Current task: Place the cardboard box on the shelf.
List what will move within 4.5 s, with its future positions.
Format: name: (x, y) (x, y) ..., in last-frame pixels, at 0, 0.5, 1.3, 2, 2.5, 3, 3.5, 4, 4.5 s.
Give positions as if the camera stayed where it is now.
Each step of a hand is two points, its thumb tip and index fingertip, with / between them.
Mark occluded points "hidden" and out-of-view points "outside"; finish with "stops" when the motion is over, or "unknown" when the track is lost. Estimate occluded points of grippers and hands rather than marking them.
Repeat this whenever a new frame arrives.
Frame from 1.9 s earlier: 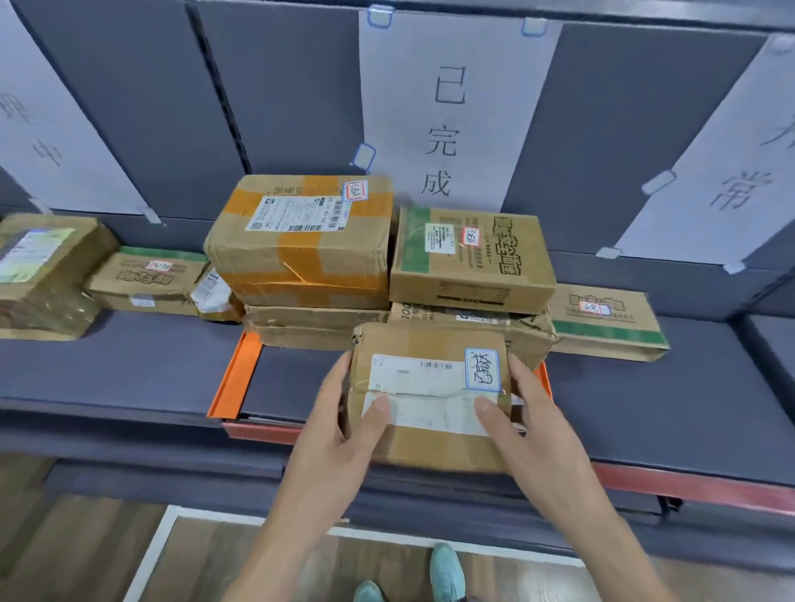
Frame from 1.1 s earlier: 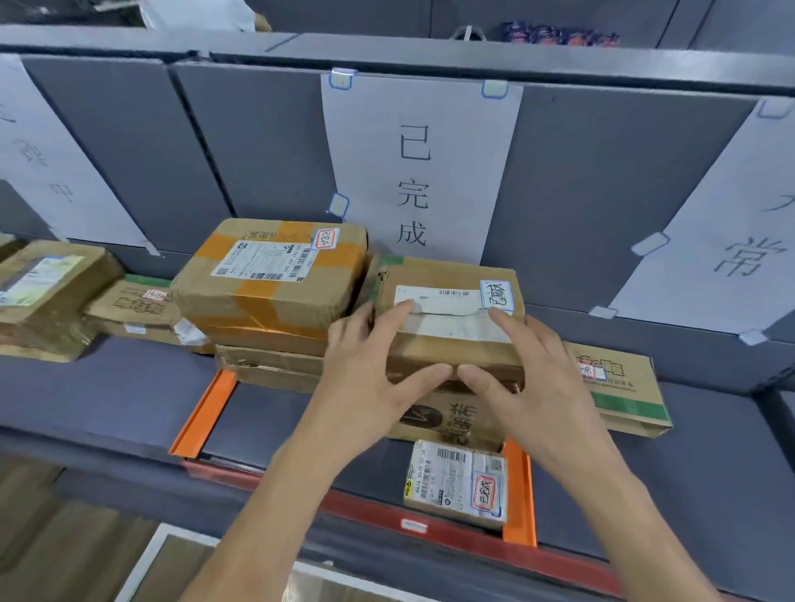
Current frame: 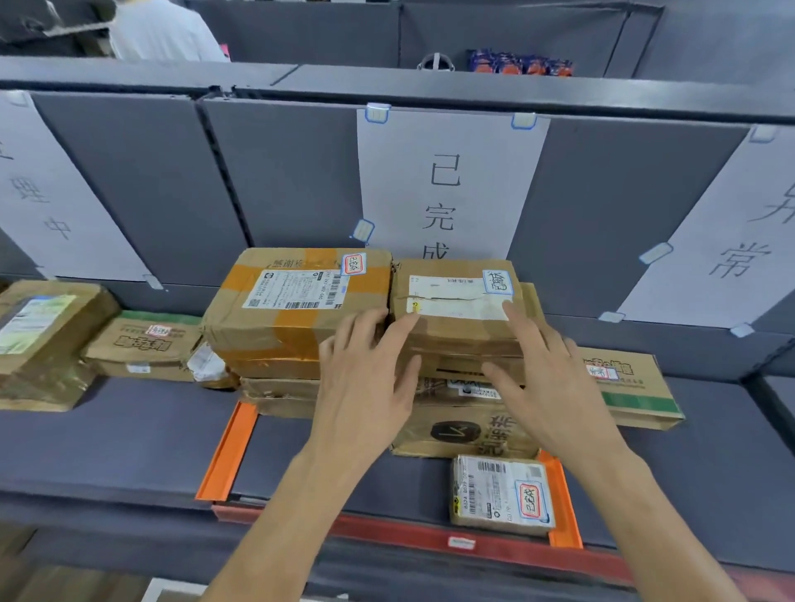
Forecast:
left hand: (409, 360)/(410, 318) (433, 449)/(445, 401) outside outside outside outside outside outside outside
right hand: (488, 366)/(509, 304) (521, 439)/(540, 373) outside outside outside outside outside outside outside

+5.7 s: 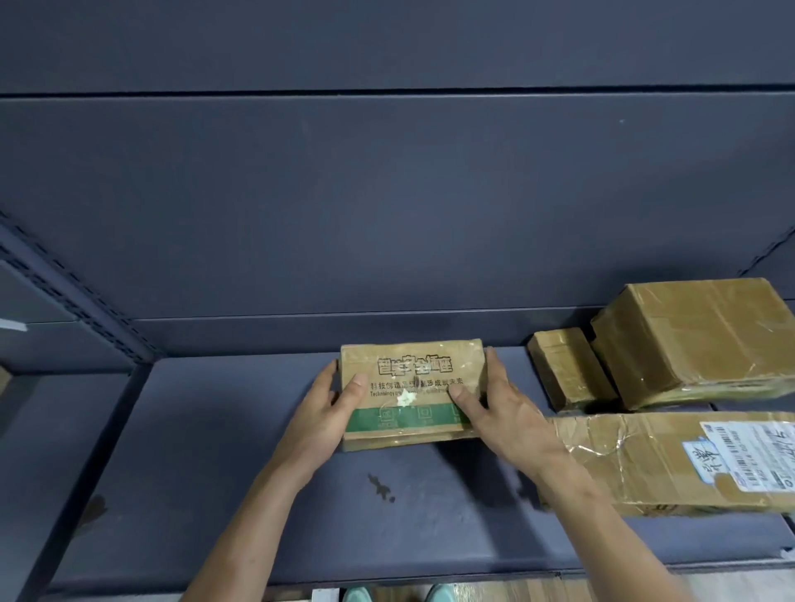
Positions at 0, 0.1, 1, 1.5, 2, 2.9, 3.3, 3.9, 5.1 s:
cardboard box with green stripe: (412, 391) (415, 392) (390, 428) (389, 437) (370, 429) (359, 486) (363, 412) (401, 434) (185, 555)
left hand: (363, 373)/(369, 362) (362, 381)/(367, 363) (337, 419)/(330, 388) (344, 438)/(335, 398) (316, 427)/(293, 387) (354, 439)/(359, 410) (327, 384)/(327, 385) (324, 440)/(324, 422) outside
right hand: (452, 387)/(485, 347) (450, 385)/(491, 344) (440, 428)/(447, 395) (435, 440)/(441, 424) (422, 428)/(439, 393) (400, 399)/(395, 385) (392, 450)/(420, 400) (452, 434)/(461, 401) (238, 556)/(241, 500)

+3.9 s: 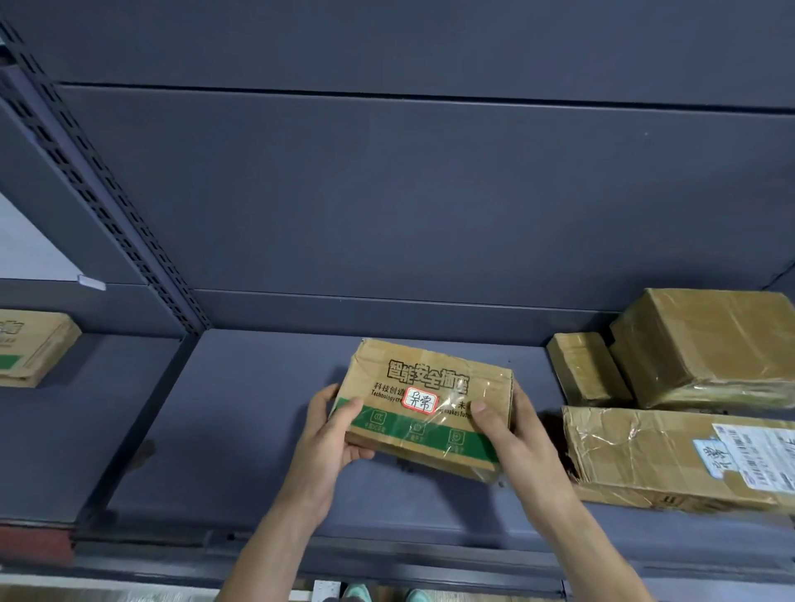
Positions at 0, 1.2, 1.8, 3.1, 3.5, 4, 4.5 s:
cardboard box with green stripe: (425, 407) (149, 552) outside outside outside outside outside
left hand: (356, 403)/(356, 389) (136, 549)/(134, 514) outside outside outside outside outside
right hand: (474, 403)/(484, 378) (284, 480)/(286, 438) outside outside outside outside outside/(27, 317)

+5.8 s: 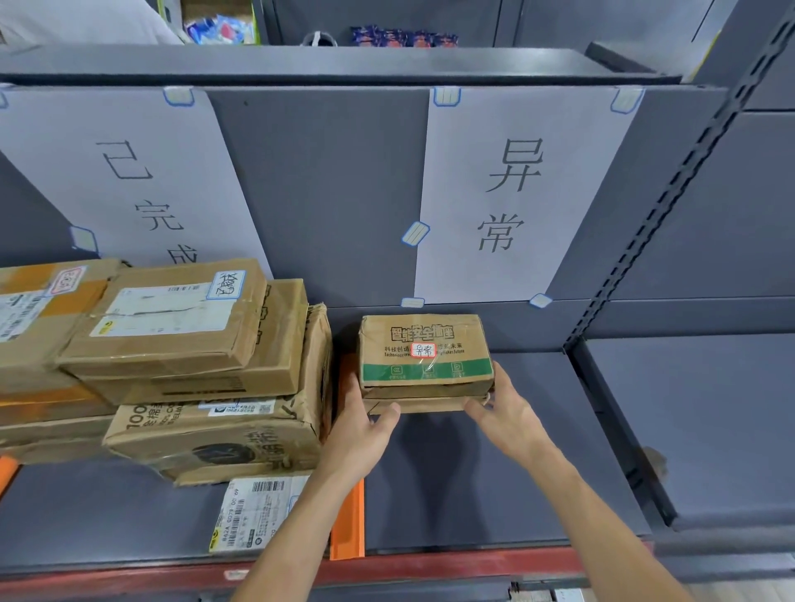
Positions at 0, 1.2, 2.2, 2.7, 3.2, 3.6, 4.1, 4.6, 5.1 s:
left hand: (395, 399)/(349, 364) (674, 520)/(649, 448) outside outside outside outside outside outside outside
right hand: (467, 399)/(472, 368) (761, 566)/(778, 505) outside outside outside outside outside outside outside

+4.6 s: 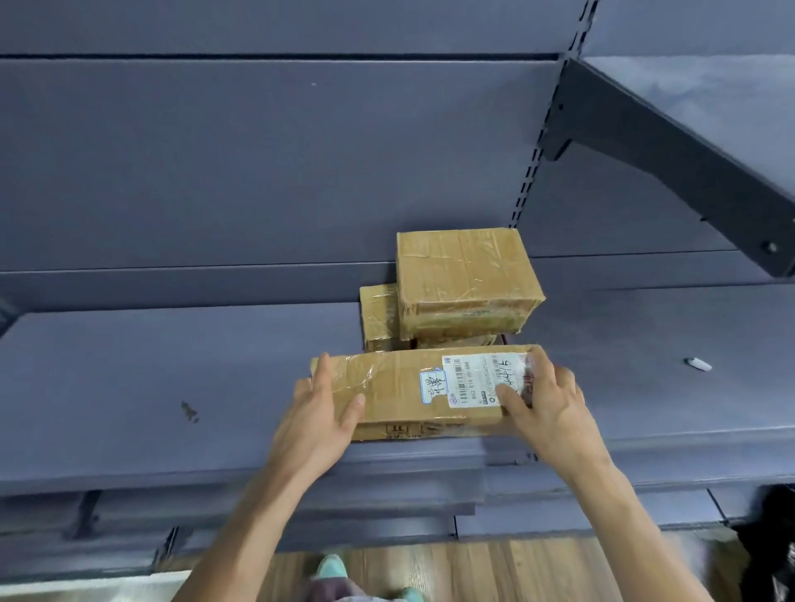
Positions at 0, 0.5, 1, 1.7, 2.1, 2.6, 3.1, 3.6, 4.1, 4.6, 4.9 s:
long cardboard box with shipping label: (426, 392) (406, 410) (339, 416) (8, 552) outside outside outside outside outside outside outside
left hand: (358, 390)/(319, 350) (328, 410)/(281, 377) (244, 421)/(181, 394) outside outside outside outside outside outside outside outside
right hand: (502, 388)/(530, 350) (486, 381)/(506, 355) (413, 385)/(442, 352) (97, 474)/(143, 417) outside outside outside outside outside outside outside

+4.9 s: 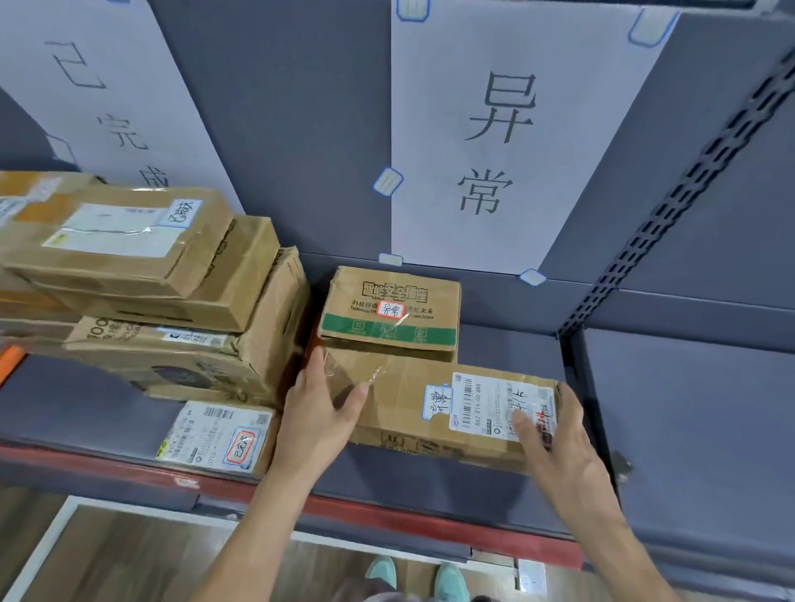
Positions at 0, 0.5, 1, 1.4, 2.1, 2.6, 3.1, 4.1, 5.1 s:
long cardboard box with shipping label: (441, 406) (437, 407) (430, 412) (427, 414) (427, 412) (424, 417) (424, 417) hidden hidden
left hand: (360, 382)/(324, 343) (362, 382)/(319, 339) (349, 422)/(297, 368) (334, 438)/(282, 382) (339, 428)/(300, 369) (409, 441)/(390, 376) (692, 575)/(677, 481) outside outside
right hand: (516, 416)/(554, 386) (517, 411)/(560, 384) (518, 412)/(563, 382) (515, 426)/(562, 391) (517, 428)/(554, 391) (543, 473)/(585, 425) outside outside outside

